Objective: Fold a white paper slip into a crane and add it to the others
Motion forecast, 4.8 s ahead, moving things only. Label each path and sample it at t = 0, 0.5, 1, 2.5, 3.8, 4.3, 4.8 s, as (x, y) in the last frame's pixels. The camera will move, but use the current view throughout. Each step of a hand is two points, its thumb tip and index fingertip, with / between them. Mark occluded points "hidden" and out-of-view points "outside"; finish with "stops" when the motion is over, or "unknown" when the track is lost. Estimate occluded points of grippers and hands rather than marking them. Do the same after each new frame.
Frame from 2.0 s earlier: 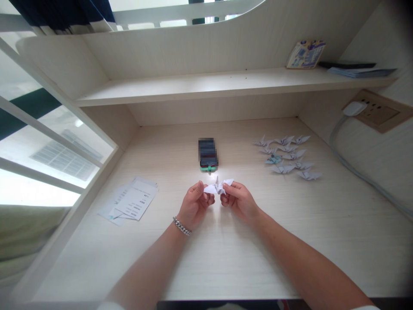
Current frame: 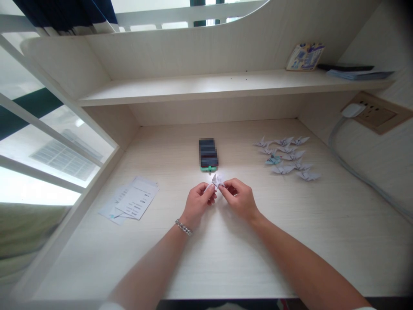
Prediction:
white paper crane: (217, 183) (220, 181) (220, 180) (331, 146) (311, 146) (309, 146) (311, 149)
right hand: (222, 188)/(222, 190) (227, 184)/(228, 187) (226, 184)/(226, 187) (329, 150)/(327, 151) (312, 148)/(312, 148) (312, 148)/(312, 148) (316, 152)/(315, 149)

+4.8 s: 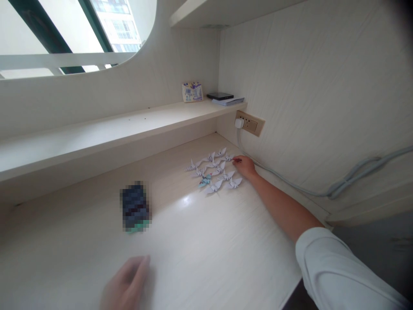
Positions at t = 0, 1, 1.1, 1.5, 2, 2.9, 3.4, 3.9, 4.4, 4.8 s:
white printed paper slip: outside outside outside outside outside (153, 289) (154, 286) (159, 293) (160, 301) (163, 294)
right hand: (234, 162)/(233, 160) (178, 264)/(180, 260) (179, 265)/(179, 260) (180, 259)/(182, 253) (179, 250)/(183, 243) (169, 265)/(174, 262) (173, 268)/(172, 262) (186, 274)/(181, 257) (186, 273)/(185, 272) (189, 270)/(188, 267)

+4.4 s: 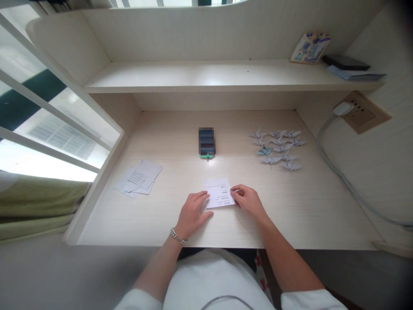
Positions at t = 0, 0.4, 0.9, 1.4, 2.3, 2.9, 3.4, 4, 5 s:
white printed paper slip: (219, 194) (220, 192) (220, 191) (220, 187) (217, 185) stops
left hand: (211, 211)/(212, 196) (214, 207)/(217, 202) (215, 207)/(218, 202) (211, 193)/(211, 194) (208, 187)/(204, 185) (207, 188)/(204, 187) stops
right hand: (234, 192)/(231, 192) (236, 192)/(233, 191) (233, 201)/(227, 198) (231, 189)/(230, 190) (228, 183)/(230, 182) (229, 186)/(227, 186) stops

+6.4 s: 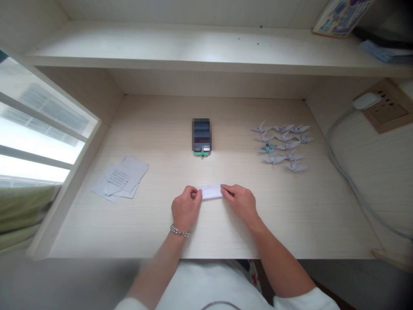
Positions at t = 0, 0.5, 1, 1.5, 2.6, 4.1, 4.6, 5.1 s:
left hand: (200, 191)/(197, 194) (200, 191)/(197, 194) (200, 191)/(197, 194) (199, 192)/(196, 192) (208, 196)/(209, 190) (210, 198)/(208, 188) (217, 187)/(215, 185) (212, 182)/(211, 183)
right hand: (224, 190)/(221, 187) (225, 190)/(221, 188) (225, 190)/(221, 187) (223, 190)/(221, 188) (211, 210)/(209, 195) (222, 210)/(221, 197) (218, 180)/(218, 177) (215, 177)/(213, 176)

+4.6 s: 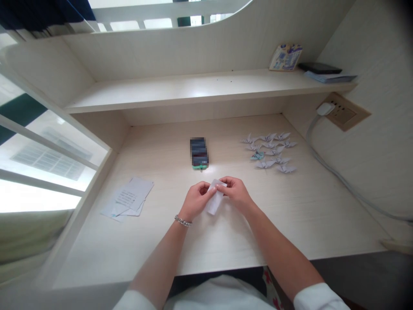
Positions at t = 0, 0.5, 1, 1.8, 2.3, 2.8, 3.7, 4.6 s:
left hand: (217, 191)/(215, 191) (211, 188)/(211, 190) (212, 190)/(212, 192) (212, 189)/(211, 189) (211, 189)/(211, 190) (211, 189)/(211, 191) (211, 189)/(212, 191) (205, 184)/(204, 186)

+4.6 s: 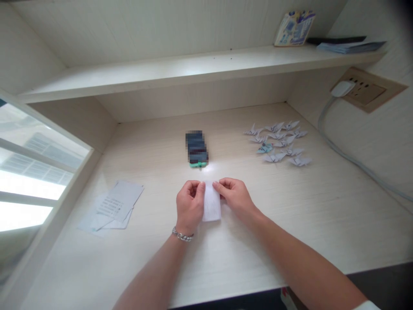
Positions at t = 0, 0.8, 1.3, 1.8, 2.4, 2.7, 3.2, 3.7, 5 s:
white printed paper slip: (211, 201) (220, 187) (220, 188) (219, 188) (212, 181) (210, 179) (206, 177) (208, 188) (211, 193)
left hand: (205, 185)/(204, 188) (217, 193)/(217, 194) (216, 191)/(217, 197) (215, 191)/(216, 197) (209, 187)/(210, 190) (208, 185)/(208, 188) (204, 183)/(204, 186) (195, 179)/(195, 178) (204, 186)/(204, 186)
right hand: (217, 181)/(215, 186) (221, 177)/(223, 183) (221, 177)/(223, 183) (223, 176)/(222, 182) (217, 180)/(217, 187) (216, 182)/(216, 187) (212, 185)/(213, 190) (217, 193)/(219, 198) (220, 186)/(219, 188)

